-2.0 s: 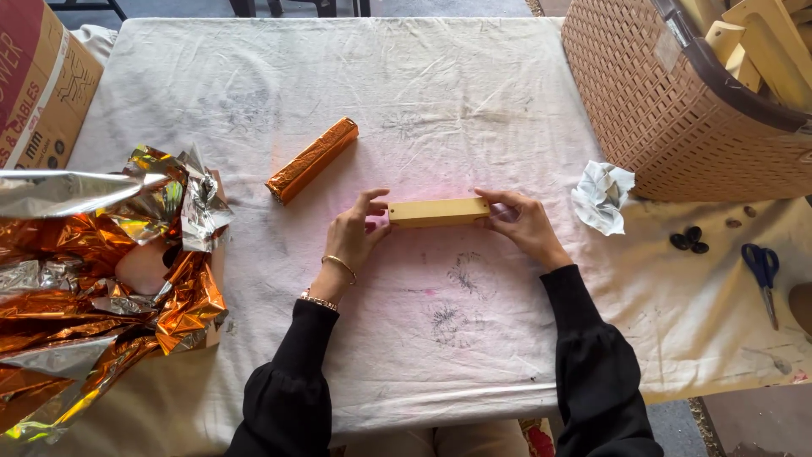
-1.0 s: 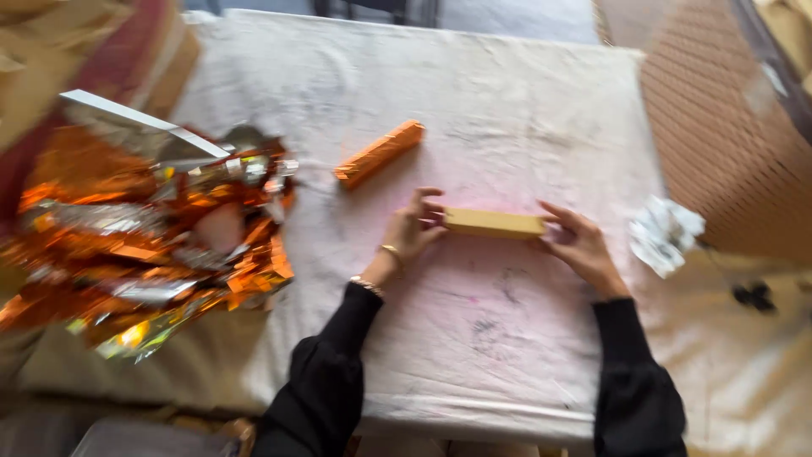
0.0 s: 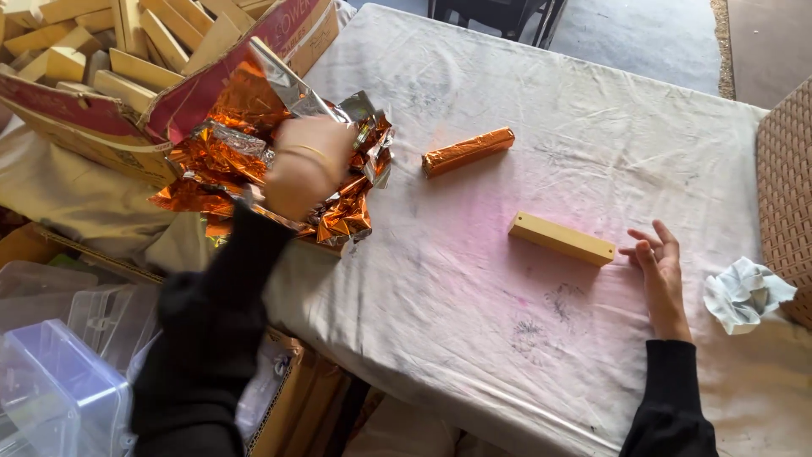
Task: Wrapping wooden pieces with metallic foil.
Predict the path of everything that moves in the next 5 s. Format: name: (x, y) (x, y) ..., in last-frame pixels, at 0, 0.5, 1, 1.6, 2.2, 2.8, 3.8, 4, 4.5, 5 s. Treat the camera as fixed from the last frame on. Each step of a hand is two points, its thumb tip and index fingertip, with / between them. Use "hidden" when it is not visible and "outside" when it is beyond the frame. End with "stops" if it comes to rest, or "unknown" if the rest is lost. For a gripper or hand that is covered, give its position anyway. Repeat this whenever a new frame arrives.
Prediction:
orange and silver foil sheet: hidden (253, 113) (265, 103) (539, 190) (586, 199) (615, 229) (613, 205) (614, 249) (602, 221) (596, 244)
left hand: (337, 161)/(334, 155) (241, 174)/(264, 165) (232, 121)/(235, 126) (538, 160)/(553, 138) (531, 199)/(537, 175) (587, 243)/(579, 215) (560, 211)/(545, 207) (557, 217)/(558, 215) (569, 214)/(573, 183) (566, 236)/(576, 181)
right hand: (645, 244)/(656, 221) (641, 247)/(658, 225) (638, 249)/(658, 224) (657, 246)/(654, 232) (619, 238)/(614, 234) (601, 248)/(595, 238) (633, 249)/(646, 223) (647, 252)/(657, 228) (651, 245)/(650, 235) (634, 254)/(662, 208)

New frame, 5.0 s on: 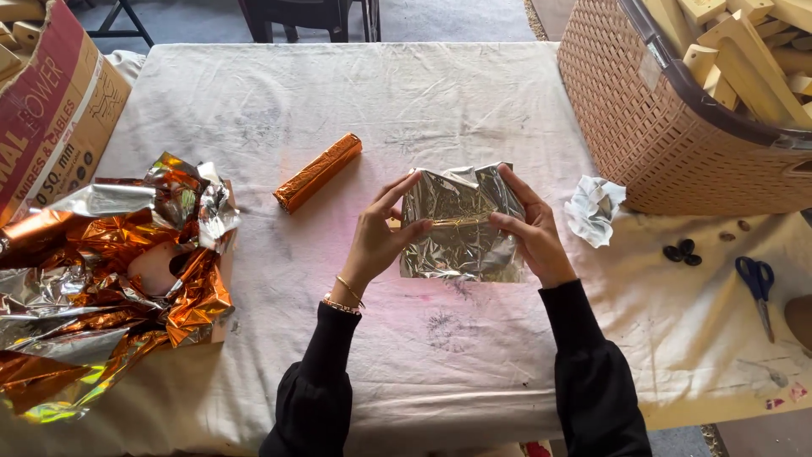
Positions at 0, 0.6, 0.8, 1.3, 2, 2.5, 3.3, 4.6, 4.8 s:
stack of pale wooden slats: hidden hidden hidden hidden (446, 227) (508, 185) (442, 235) (464, 243) (462, 245)
orange and silver foil sheet: (461, 222) (477, 204) (470, 214) (459, 200) (352, 188) (401, 195) (437, 216) (456, 201) (456, 205)
left hand: (432, 226)/(420, 173) (472, 238)/(446, 177) (428, 232)/(436, 220) (446, 229)/(450, 217) (413, 204)/(412, 181) (447, 237)/(454, 214) (444, 252)/(425, 206) (443, 256)/(442, 200) (442, 262)/(441, 204)
right hand: (494, 218)/(500, 169) (493, 215)/(498, 191) (497, 211)/(503, 174) (519, 194)/(499, 174) (474, 247)/(472, 216) (519, 212)/(535, 193) (473, 250)/(464, 229) (484, 207)/(496, 192) (470, 196)/(478, 197)

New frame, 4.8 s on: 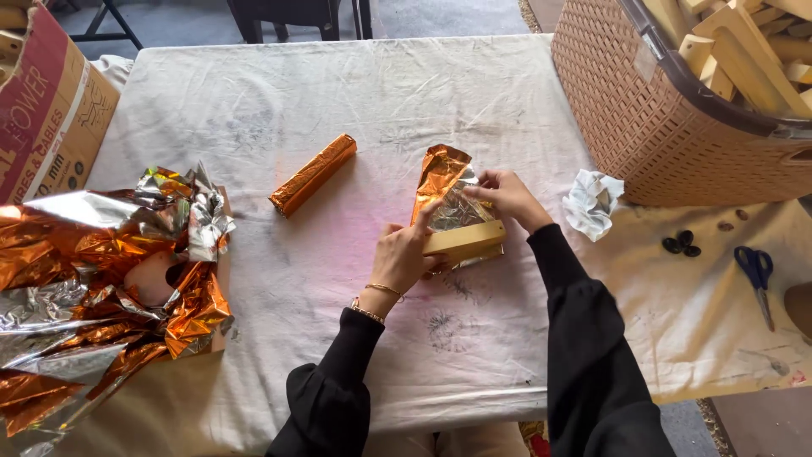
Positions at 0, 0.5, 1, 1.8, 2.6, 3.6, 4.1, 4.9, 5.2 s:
stack of pale wooden slats: (459, 240) (450, 233) (450, 233) (451, 226) (449, 227) (438, 231) (441, 229) (459, 231) (457, 233)
orange and silver foil sheet: (452, 199) (432, 187) (431, 181) (433, 182) stops
left hand: (439, 257)/(437, 199) (419, 220)/(414, 205) (398, 211)/(398, 190) (442, 242)/(435, 238) (440, 248)/(432, 242) (394, 217)/(404, 205) (395, 220)/(403, 205) (426, 251)/(425, 205) (418, 248)/(422, 218)
right hand: (466, 190)/(474, 191) (494, 190)/(492, 183) (503, 209)/(518, 191) (490, 239)/(496, 231) (500, 234)/(503, 233) (466, 226)/(459, 211) (468, 239)/(461, 209) (489, 242)/(483, 216) (488, 242)/(484, 217)

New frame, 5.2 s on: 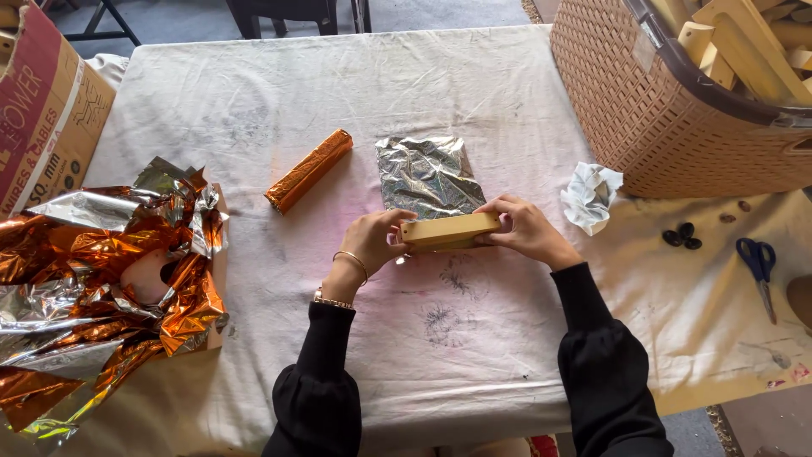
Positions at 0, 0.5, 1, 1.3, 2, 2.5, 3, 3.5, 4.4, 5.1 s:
orange and silver foil sheet: (430, 184) (430, 184) (430, 184) (430, 184) (430, 183) (443, 201) (442, 209) (435, 220) (438, 215) (431, 215)
left hand: (411, 246)/(415, 216) (403, 247)/(408, 222) (401, 250)/(410, 210) (400, 251)/(408, 213) (438, 258)/(437, 224) (427, 242)/(427, 220) (408, 230)/(406, 223) (407, 219)/(399, 222) (439, 235)/(438, 213) (428, 241)/(420, 224)
right hand: (482, 240)/(478, 215) (492, 233)/(488, 212) (493, 235)/(487, 213) (490, 239)/(487, 217) (488, 231)/(482, 212) (476, 241)/(472, 196) (480, 224)/(473, 201) (476, 215)/(474, 207) (471, 210)/(476, 200) (466, 243)/(469, 207)

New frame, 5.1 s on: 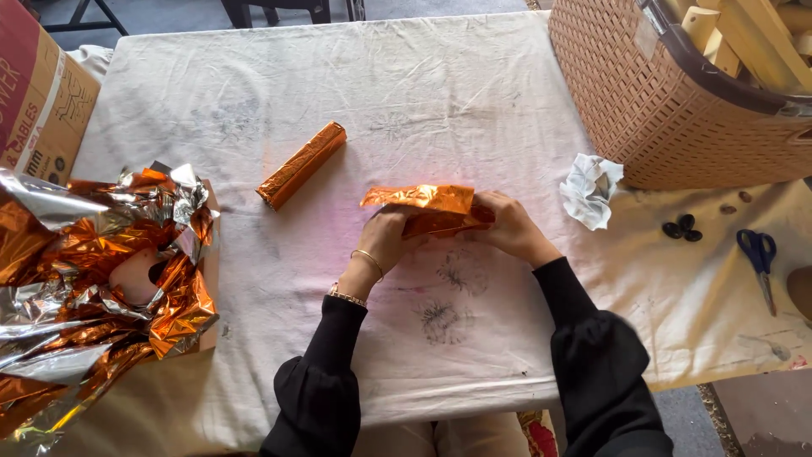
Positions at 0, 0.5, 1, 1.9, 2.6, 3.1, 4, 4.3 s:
left hand: (425, 236)/(417, 218) (405, 241)/(394, 219) (393, 227)/(390, 219) (400, 224)/(379, 216) (460, 182)/(462, 159) (433, 121)/(413, 111) (407, 181)/(382, 169) (400, 179)/(393, 170)
right hand: (463, 237)/(466, 202) (466, 237)/(459, 205) (464, 220)/(467, 195) (462, 227)/(474, 201) (465, 225)/(471, 200) (462, 230)/(467, 205) (466, 232)/(472, 208) (467, 235)/(472, 209)

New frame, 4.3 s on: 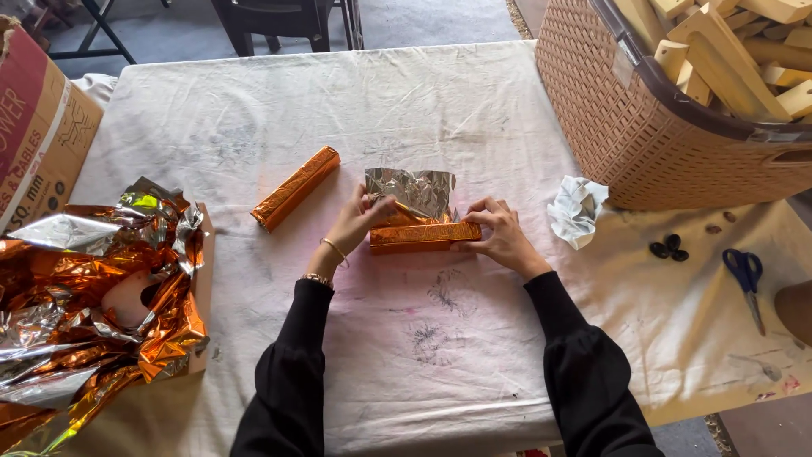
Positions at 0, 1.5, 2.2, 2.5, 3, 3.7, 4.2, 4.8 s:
orange and silver foil sheet: (417, 216) (422, 217) (422, 218) (425, 218) (423, 220) (425, 221) (425, 232) (430, 229)
left hand: (389, 200)/(383, 191) (394, 229)/(388, 200) (393, 229)/(392, 205) (392, 228)/(392, 202) (393, 226)/(385, 226) (396, 232)/(395, 225) (400, 232)/(392, 222) (402, 229)/(399, 225)
right hand: (456, 253)/(461, 228) (471, 227)/(463, 201) (469, 232)/(466, 200) (472, 230)/(473, 228) (465, 237)/(460, 223) (472, 224)/(466, 212) (468, 221)/(463, 218) (464, 233)/(458, 221)

